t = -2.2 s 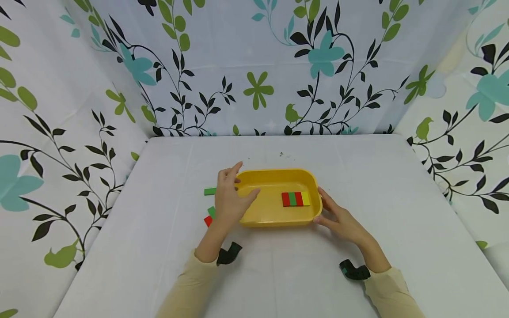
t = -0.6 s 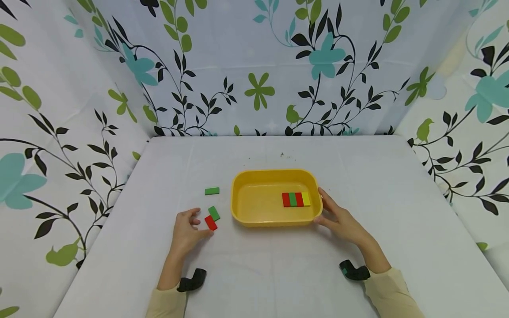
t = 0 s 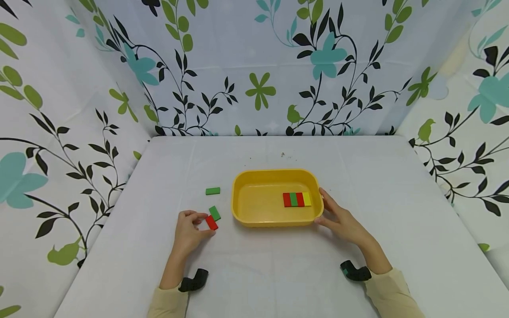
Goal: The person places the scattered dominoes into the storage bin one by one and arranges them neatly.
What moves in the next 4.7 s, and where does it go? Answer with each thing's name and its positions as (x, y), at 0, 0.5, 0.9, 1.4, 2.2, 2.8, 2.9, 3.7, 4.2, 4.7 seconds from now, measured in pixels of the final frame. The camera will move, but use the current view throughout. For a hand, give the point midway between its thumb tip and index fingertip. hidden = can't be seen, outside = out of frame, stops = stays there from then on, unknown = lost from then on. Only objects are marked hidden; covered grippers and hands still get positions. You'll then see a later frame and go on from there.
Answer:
red domino: (212, 223) (208, 219) (205, 217) (202, 212) (235, 179) (275, 180) (277, 181) (281, 193) (280, 197) (281, 200)
left hand: (207, 223) (203, 220) (201, 218) (198, 211) (231, 178) (270, 179) (273, 181) (276, 193) (276, 197) (276, 199)

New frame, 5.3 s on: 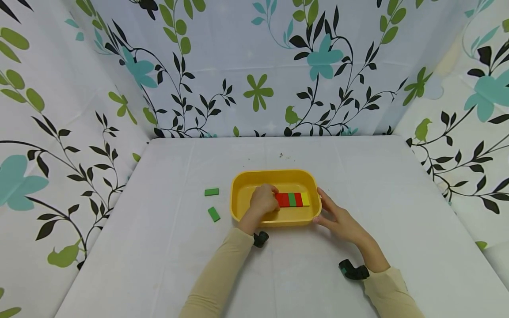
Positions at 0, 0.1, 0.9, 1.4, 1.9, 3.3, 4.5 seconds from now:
left hand: (274, 199) (274, 199) (238, 168) (201, 188) (205, 203) (209, 214) (205, 210)

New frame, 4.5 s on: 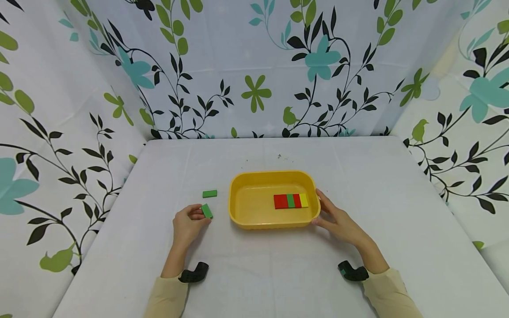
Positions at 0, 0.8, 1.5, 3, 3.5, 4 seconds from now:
green domino: (207, 211) (206, 203) (229, 183) (271, 199) stops
left hand: (202, 212) (201, 203) (224, 185) (266, 199) stops

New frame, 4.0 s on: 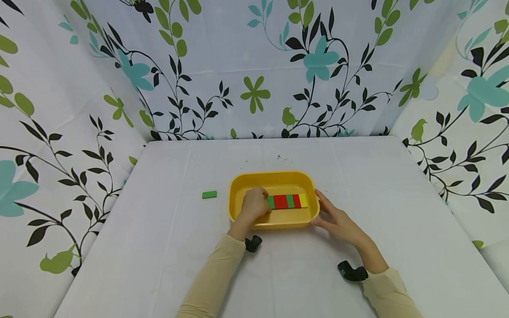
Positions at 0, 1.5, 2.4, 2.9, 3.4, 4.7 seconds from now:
green domino: (209, 194) (209, 194) (209, 194) (209, 194) (209, 194) (204, 177)
left hand: (266, 202) (266, 193) (200, 187) (204, 194) (205, 197) (200, 178)

